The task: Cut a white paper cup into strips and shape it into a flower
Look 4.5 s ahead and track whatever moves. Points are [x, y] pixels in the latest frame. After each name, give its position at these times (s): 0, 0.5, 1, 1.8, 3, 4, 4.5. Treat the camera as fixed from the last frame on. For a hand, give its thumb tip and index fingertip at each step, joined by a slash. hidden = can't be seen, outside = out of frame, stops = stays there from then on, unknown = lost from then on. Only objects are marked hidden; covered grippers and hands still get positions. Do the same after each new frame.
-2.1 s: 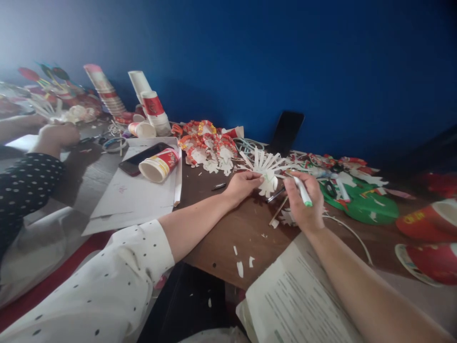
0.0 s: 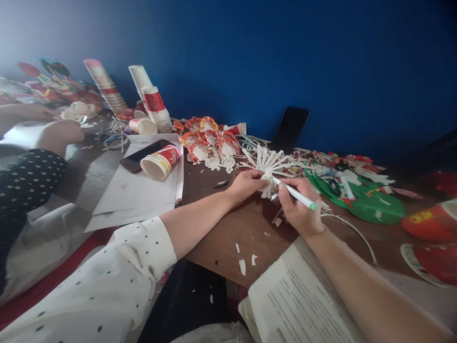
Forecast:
small white paper cutout: [268, 186] [266, 187] [268, 186] [267, 187] hidden [259, 206] [259, 206]
white marker with green end: [296, 194] [290, 196] [297, 197] [291, 199] [313, 189] [293, 190] [293, 190]
right hand: [281, 186]/[282, 182] [278, 187]/[279, 183] [281, 187]/[282, 183] [276, 189]/[278, 186] [307, 183]/[304, 175] [285, 191]/[288, 195] [284, 191]/[287, 195]

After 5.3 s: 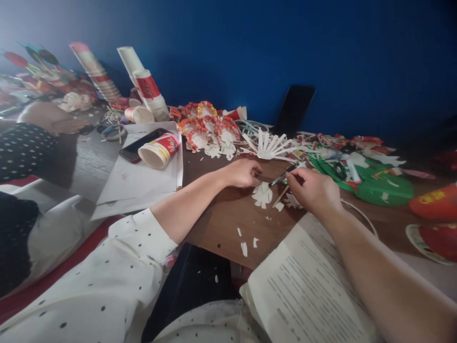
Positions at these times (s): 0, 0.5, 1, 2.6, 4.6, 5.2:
small white paper cutout: [263, 194] [272, 178] [280, 168] [274, 166] [281, 156] [279, 158]
white marker with green end: [294, 169] [294, 169] hidden [330, 166] [357, 152] [336, 167]
black pen: [282, 176] hidden hidden [319, 189] stops
left hand: [259, 185]/[262, 175] [265, 180]/[263, 175] [272, 170]/[268, 170] [265, 168]/[262, 171] [269, 162]/[263, 163] [268, 162]/[264, 164]
right hand: [287, 175]/[288, 178] [298, 166]/[298, 170] [280, 174]/[282, 184] [325, 171]/[316, 166] [310, 160]/[306, 152] [305, 166]/[300, 161]

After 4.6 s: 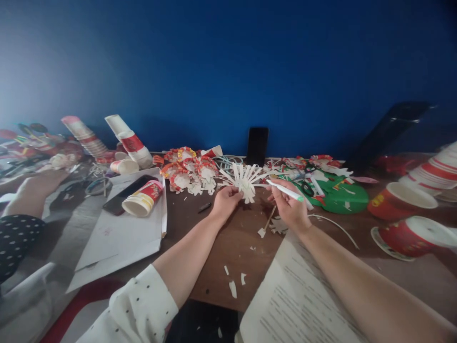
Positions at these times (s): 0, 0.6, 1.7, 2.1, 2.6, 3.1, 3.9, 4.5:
white marker with green end: [286, 191] [283, 199] [275, 201] [271, 201] [282, 196] [278, 199] [279, 198] [307, 188]
right hand: [274, 188]/[271, 181] [271, 193]/[268, 188] [262, 199]/[264, 189] [261, 200]/[262, 191] [271, 193]/[271, 184] [270, 195]/[269, 187] [272, 196]/[268, 187] [307, 186]/[303, 175]

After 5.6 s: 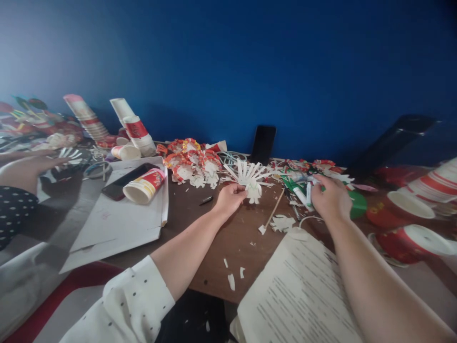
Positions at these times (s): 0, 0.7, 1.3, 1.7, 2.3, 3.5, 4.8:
black pen: [296, 212] [296, 212] [292, 183] [288, 185] [285, 183] [288, 193] [287, 194]
right hand: [316, 183]/[312, 175] [289, 190]/[292, 188] [293, 188]/[292, 182] [288, 189]/[289, 185] [289, 188]/[289, 184] [287, 196]/[287, 191] [286, 194]/[285, 191]

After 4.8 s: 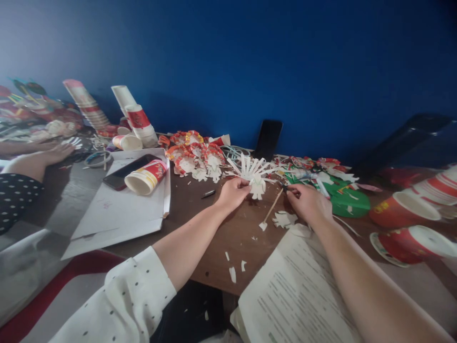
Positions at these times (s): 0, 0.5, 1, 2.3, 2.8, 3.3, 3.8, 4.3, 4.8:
small white paper cutout: [257, 187] [257, 187] [258, 188] [260, 193] [261, 197] [265, 200] [259, 202] stops
thick white glue pen: hidden hidden hidden [306, 177] [291, 178] [285, 180] [272, 191] [276, 187] [277, 187]
left hand: [251, 187]/[250, 188] [252, 187]/[250, 188] [252, 188]/[251, 189] [254, 191]/[252, 192] [258, 196]/[261, 184] [262, 196]/[267, 186] [263, 191]/[264, 188] [260, 191]/[258, 191] [260, 191]/[258, 192]
right hand: [289, 191]/[289, 187] [289, 191]/[288, 188] [287, 186]/[285, 182] [309, 172]/[304, 181] [281, 180]/[286, 179] [276, 183]/[279, 180] [266, 194]/[268, 184] [267, 191]/[272, 182] [267, 190]/[274, 183]

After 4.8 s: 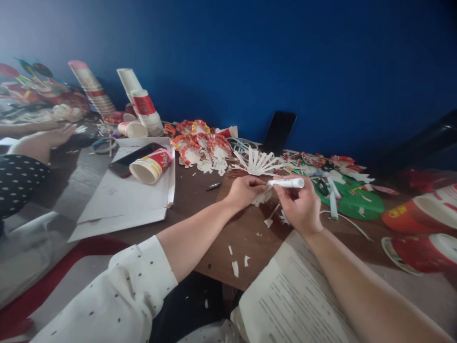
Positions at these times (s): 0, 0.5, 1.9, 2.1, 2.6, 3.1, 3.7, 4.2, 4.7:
thick white glue pen: [287, 183] [286, 182] [291, 180] [290, 181] [288, 183] [287, 182] [286, 181] [294, 180] [296, 180]
left hand: [267, 186]/[266, 187] [266, 187]/[265, 188] [267, 190]/[267, 190] [267, 190]/[267, 190] [267, 190]/[266, 191] [268, 190]/[267, 190] [268, 189]/[266, 190] [257, 183]/[254, 191] [257, 174]/[259, 172]
right hand: [276, 186]/[284, 179] [275, 187]/[282, 179] [280, 184]/[286, 180] [278, 185]/[284, 180] [276, 189]/[281, 181] [275, 188]/[282, 180] [275, 187]/[283, 180] [282, 183]/[289, 179] [285, 183]/[293, 183]

